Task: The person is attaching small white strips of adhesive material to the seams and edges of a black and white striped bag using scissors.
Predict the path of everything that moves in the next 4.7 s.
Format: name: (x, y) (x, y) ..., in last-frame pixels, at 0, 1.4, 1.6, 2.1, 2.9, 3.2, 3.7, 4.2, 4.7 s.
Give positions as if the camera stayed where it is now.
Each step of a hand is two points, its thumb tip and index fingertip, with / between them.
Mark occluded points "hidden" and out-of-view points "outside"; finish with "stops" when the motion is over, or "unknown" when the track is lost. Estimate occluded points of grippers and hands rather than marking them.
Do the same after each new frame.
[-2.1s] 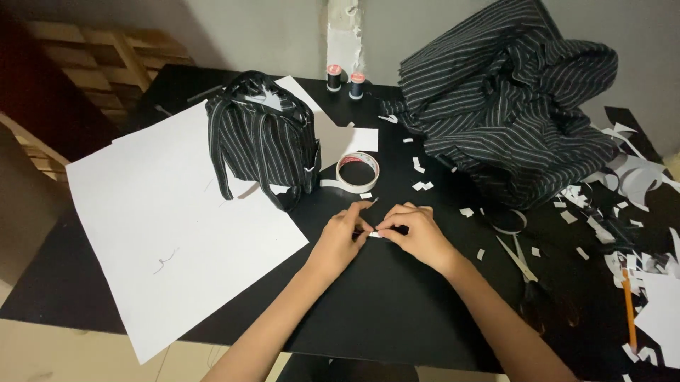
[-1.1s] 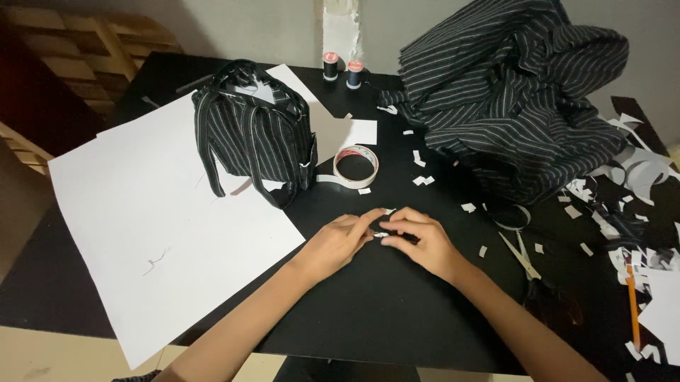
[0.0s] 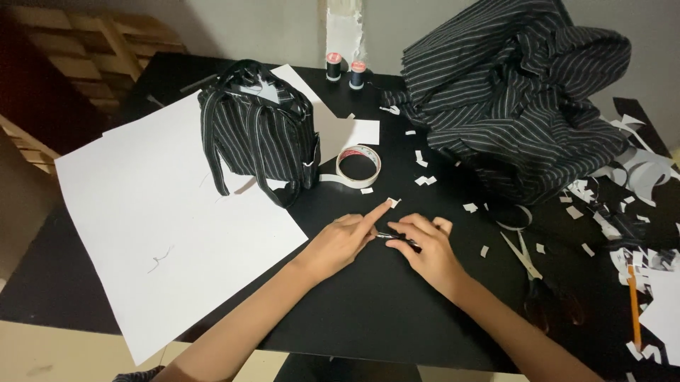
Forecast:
narrow striped fabric strip: (391, 237) (380, 237) (385, 236) (385, 236) (373, 277) (345, 270) (350, 255) (361, 263) (361, 263)
small white tape piece: (394, 202) (378, 185) (367, 192) hidden hidden (374, 189) (367, 215) (371, 209) (361, 200)
left hand: (373, 236)/(389, 203) (374, 235)/(375, 189) (352, 205)/(362, 194) (358, 225)/(378, 221) (352, 237)/(352, 231) (346, 223)/(349, 224) (349, 209)/(344, 217) (362, 220)/(361, 209) (350, 207)/(356, 209)
right hand: (389, 240)/(390, 231) (384, 232)/(384, 234) (413, 217)/(403, 211) (384, 222)/(381, 224) (359, 239)/(375, 185) (368, 239)/(375, 190) (372, 218)/(370, 206) (386, 215)/(391, 190) (521, 258)/(523, 251)

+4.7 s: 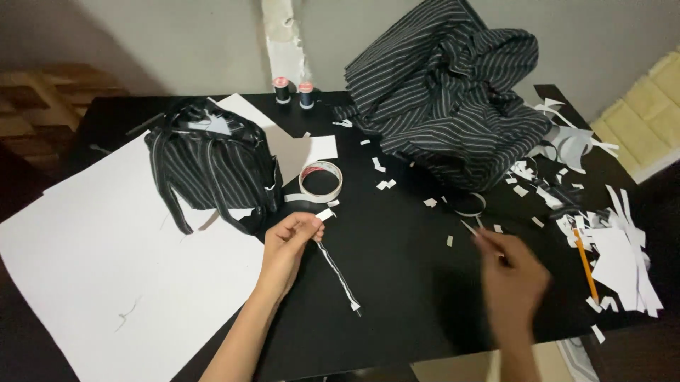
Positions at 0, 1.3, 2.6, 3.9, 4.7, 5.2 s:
narrow striped fabric strip: (336, 270) (336, 270) (316, 250) (341, 263) (343, 261) (356, 246)
scissors with amber handles: (478, 233) (368, 297) (418, 268) (426, 260) (443, 225) (443, 225)
small white tape piece: (325, 214) (346, 236) (329, 216) (345, 210) (365, 203) (334, 212)
short striped fabric offcut: hidden hidden hidden (392, 216) (403, 209) (412, 203)
left hand: (316, 223)/(322, 223) (341, 242)/(345, 242) (334, 255)/(331, 224) (362, 253)/(348, 216) (367, 251)/(364, 208) (335, 214)/(331, 202)
right hand: (479, 241)/(479, 233) (366, 314)/(360, 323) (430, 273)/(419, 311) (427, 280)/(424, 298) (371, 203)/(370, 199) (336, 215)/(335, 212)

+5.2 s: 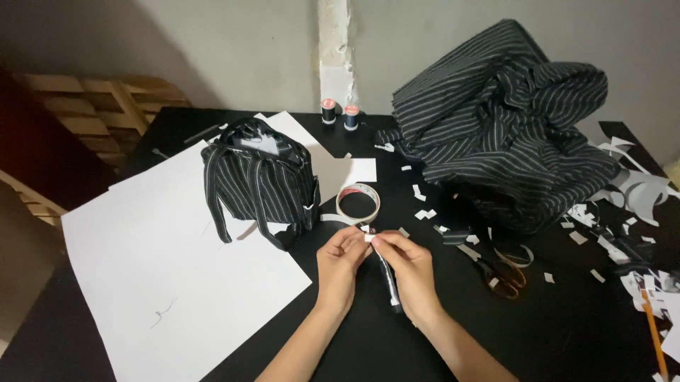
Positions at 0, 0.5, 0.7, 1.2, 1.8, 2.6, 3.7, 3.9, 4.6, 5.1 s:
small white tape piece: (370, 238) (378, 233) (387, 215) (376, 236) (378, 240) (379, 239) (380, 242) (377, 241) (377, 245) (386, 242)
left hand: (370, 239)/(367, 226) (369, 239)/(371, 230) (375, 243)/(377, 233) (367, 242)/(368, 232) (374, 247)/(375, 236) (378, 247)/(378, 237) (379, 249)/(378, 239) (382, 249)/(379, 239) (381, 250)/(382, 244) (388, 254)/(386, 244)
right hand: (372, 240)/(371, 238) (380, 237)/(375, 231) (378, 239)/(386, 217) (379, 239)/(378, 236) (380, 241)/(377, 240) (382, 240)/(379, 240) (385, 242)/(384, 244) (384, 242)/(386, 239) (383, 245)/(380, 240) (390, 235)/(387, 235)

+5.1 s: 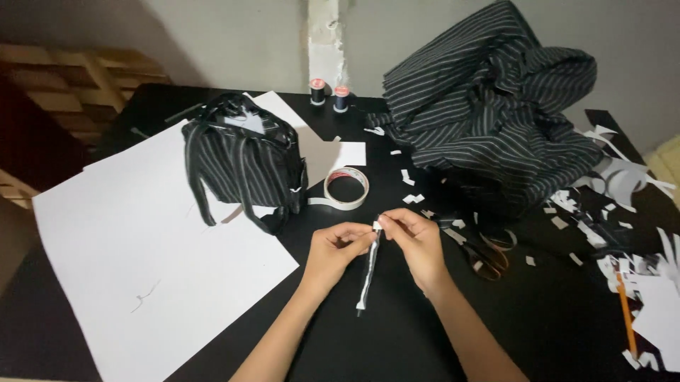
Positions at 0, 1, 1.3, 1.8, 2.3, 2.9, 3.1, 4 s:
narrow striped fabric strip: (370, 267) (348, 247) (349, 247) (343, 240) (349, 260) (385, 269) (357, 228) (382, 270)
left hand: (379, 237)/(377, 228) (366, 234)/(372, 231) (366, 237)/(371, 235) (364, 232)/(367, 227) (364, 230)/(370, 224) (366, 232)/(368, 229) (358, 226)/(362, 226) (373, 234)/(375, 227)
right hand: (381, 219)/(378, 219) (374, 231)/(372, 228) (372, 233)/(371, 233) (396, 218)/(393, 213) (373, 224)/(369, 220) (369, 228)/(369, 227) (359, 235)/(357, 227) (375, 228)/(367, 225)

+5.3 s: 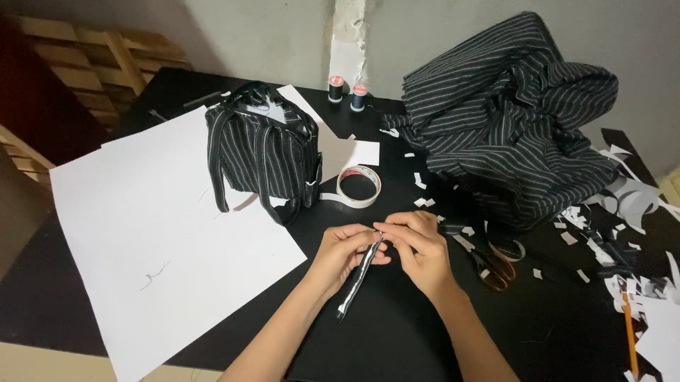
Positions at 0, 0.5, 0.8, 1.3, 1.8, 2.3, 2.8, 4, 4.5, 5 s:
narrow striped fabric strip: (360, 273) (356, 274) (368, 276) (371, 262) (364, 215) (392, 266) (398, 286) stops
small white tape piece: hidden hidden hidden hidden hidden hidden (440, 215) (390, 233) (397, 239) (405, 246)
left hand: (381, 235)/(386, 237) (381, 232)/(386, 230) (370, 220)/(378, 223) (382, 228)/(393, 237) (339, 208)/(338, 211) (376, 245)/(374, 235) (372, 234)/(369, 227) (389, 240)/(390, 237) (397, 245)/(394, 244) (383, 241)/(364, 232)
right hand: (389, 231)/(376, 225) (380, 250)/(379, 222) (409, 219)/(384, 209) (396, 221)/(395, 218) (404, 228)/(401, 233) (493, 217)/(489, 213) (444, 216)/(446, 213) (406, 243)/(396, 227) (404, 245)/(405, 244) (424, 249)/(412, 249)

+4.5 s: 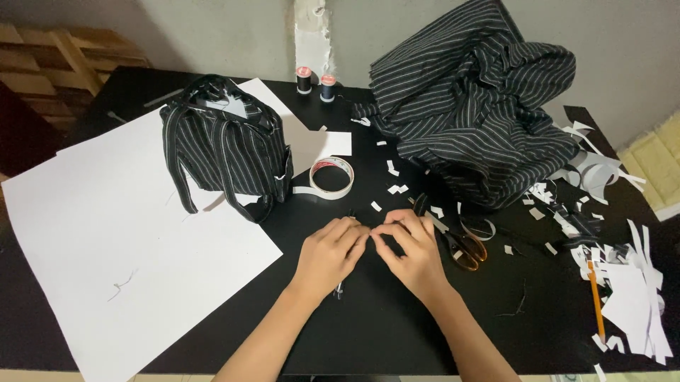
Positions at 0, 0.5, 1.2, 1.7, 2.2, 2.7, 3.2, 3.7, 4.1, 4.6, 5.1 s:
narrow striped fabric strip: (340, 284) (340, 284) (324, 246) (333, 234) (347, 258) (361, 254) (353, 258) (357, 266) (360, 265) (360, 265) (351, 257)
small white tape piece: (366, 226) (373, 233) (385, 215) (381, 213) (372, 223) (367, 222) (368, 224) (374, 231) hidden hidden hidden
left hand: (367, 232)/(364, 231) (355, 230)/(336, 222) (347, 240)/(347, 234) (346, 223)/(348, 215) (351, 217)/(362, 209) (366, 224)/(373, 214) (366, 225)/(373, 216) (371, 231)/(378, 222) (372, 237)/(384, 227) (381, 241)/(388, 230) (374, 232)/(369, 217)
right hand: (374, 231)/(374, 230) (393, 234)/(379, 235) (388, 224)/(384, 218) (388, 227)/(383, 219) (385, 232)/(373, 227) (387, 229)/(369, 228) (380, 232)/(368, 229) (372, 234)/(368, 231) (376, 235)/(373, 241) (380, 235)/(384, 246) (377, 229)/(373, 231)

